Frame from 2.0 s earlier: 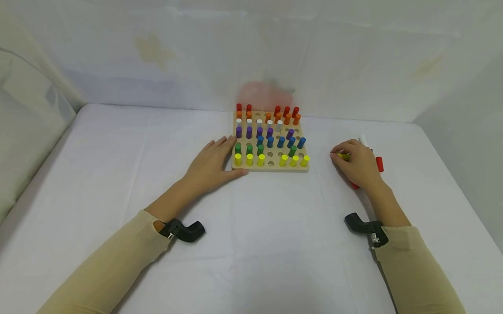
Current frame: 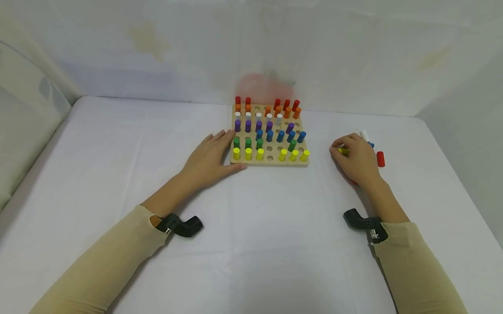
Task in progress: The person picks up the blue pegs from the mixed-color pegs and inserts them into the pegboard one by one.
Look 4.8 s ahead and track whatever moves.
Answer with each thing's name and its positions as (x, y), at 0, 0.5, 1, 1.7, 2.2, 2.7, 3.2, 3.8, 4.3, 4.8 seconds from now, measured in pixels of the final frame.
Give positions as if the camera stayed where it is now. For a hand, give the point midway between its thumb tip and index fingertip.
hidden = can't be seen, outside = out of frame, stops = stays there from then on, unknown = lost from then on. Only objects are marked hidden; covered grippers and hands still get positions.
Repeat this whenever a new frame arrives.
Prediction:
right hand: (329, 148) (329, 148) (329, 148) (328, 149) (328, 149) (325, 149) (339, 143) (366, 138) (358, 151) (351, 150)

